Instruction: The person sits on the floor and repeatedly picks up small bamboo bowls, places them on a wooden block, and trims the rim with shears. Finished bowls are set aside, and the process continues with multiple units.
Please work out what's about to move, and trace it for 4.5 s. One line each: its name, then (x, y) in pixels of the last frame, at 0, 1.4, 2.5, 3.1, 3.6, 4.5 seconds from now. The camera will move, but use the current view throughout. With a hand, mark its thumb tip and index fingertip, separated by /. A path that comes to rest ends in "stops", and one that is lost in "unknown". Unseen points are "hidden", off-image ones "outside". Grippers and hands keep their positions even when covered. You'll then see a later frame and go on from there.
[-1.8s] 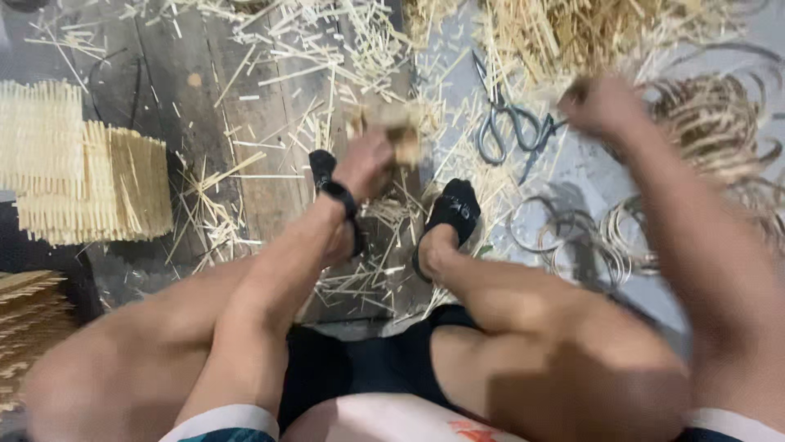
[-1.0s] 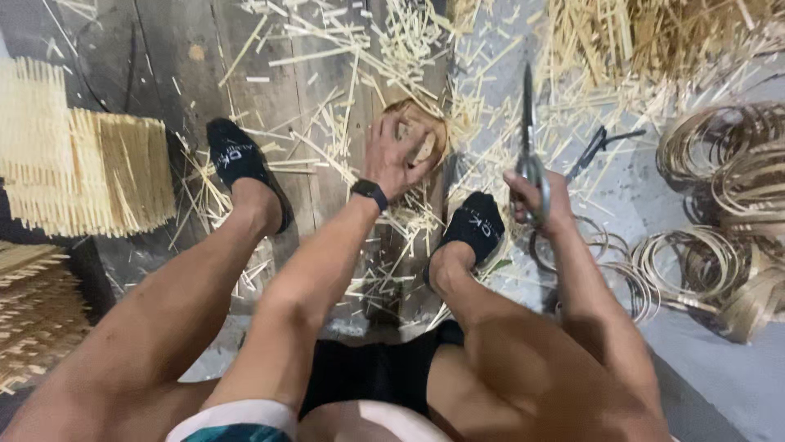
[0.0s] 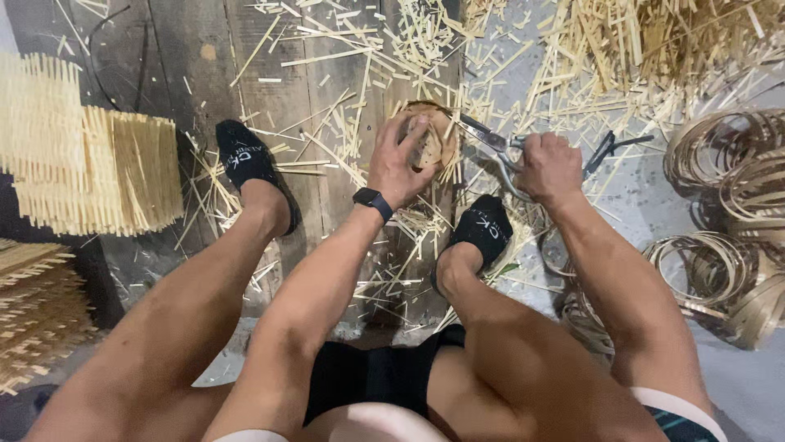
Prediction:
large metal shears: (500, 146) (477, 137) (481, 130) (482, 136) (536, 117) (548, 117)
small woven bamboo bowl: (423, 139) (415, 145) (410, 139) (412, 146) (414, 150) (418, 157)
small wooden pressing block: (423, 141) (413, 146) (408, 138) (413, 150) (409, 152) (420, 144)
left hand: (432, 167)/(427, 119) (422, 173)/(429, 134) (410, 171)/(402, 120) (405, 177)/(420, 135) (397, 146)/(399, 116) (386, 140)/(400, 143)
right hand: (514, 164)/(529, 147) (494, 151)/(517, 143) (508, 157)/(518, 136) (502, 150)/(518, 137) (522, 139)/(554, 140) (453, 162)/(447, 171)

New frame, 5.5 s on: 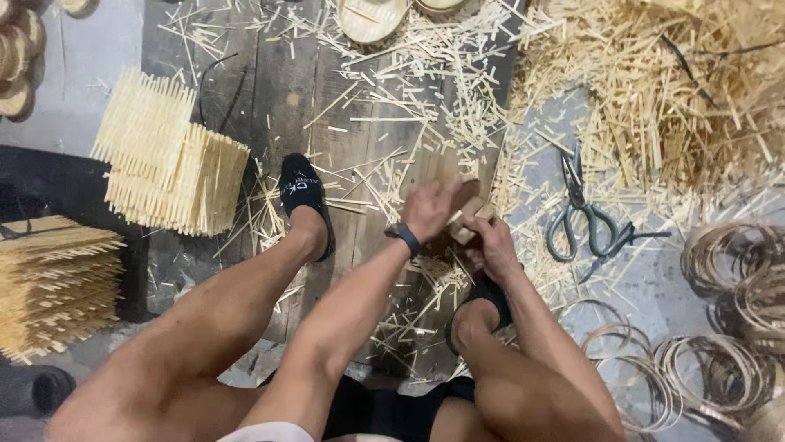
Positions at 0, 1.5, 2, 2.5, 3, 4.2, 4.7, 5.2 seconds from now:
square woven bamboo mat: (143, 123) (144, 109) (199, 83) (448, 203) (435, 213) (461, 230) stops
thin bamboo ring: hidden hidden hidden hidden hidden (559, 194) (518, 310) (473, 180)
left hand: (450, 177)/(449, 182) (152, 104)/(109, 125) (183, 98)/(160, 96) (414, 206)/(407, 189) (395, 214)/(383, 190) (477, 155)/(499, 165) (483, 149)/(461, 238) (404, 104)/(418, 130)
right hand: (473, 218)/(465, 221) (476, 214)/(470, 223) (487, 212)/(481, 221) (481, 215)/(491, 213) (516, 244)/(525, 241) (553, 281)/(571, 254) (499, 258)/(517, 242) (569, 155)/(529, 156)

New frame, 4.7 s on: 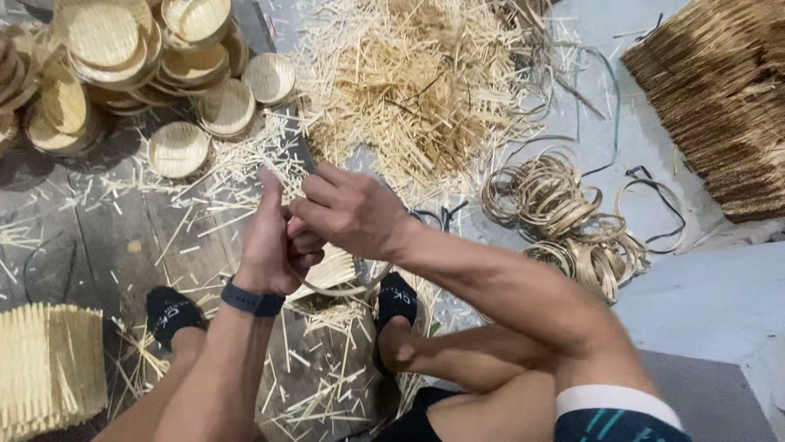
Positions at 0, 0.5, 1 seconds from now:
thin bamboo ring: (337, 252) (285, 206) (305, 230)
left hand: (257, 171)/(281, 231) (208, 180)/(228, 192) (267, 191)/(263, 214)
right hand: (300, 223)/(300, 205) (329, 163)/(312, 177) (321, 178)/(332, 200)

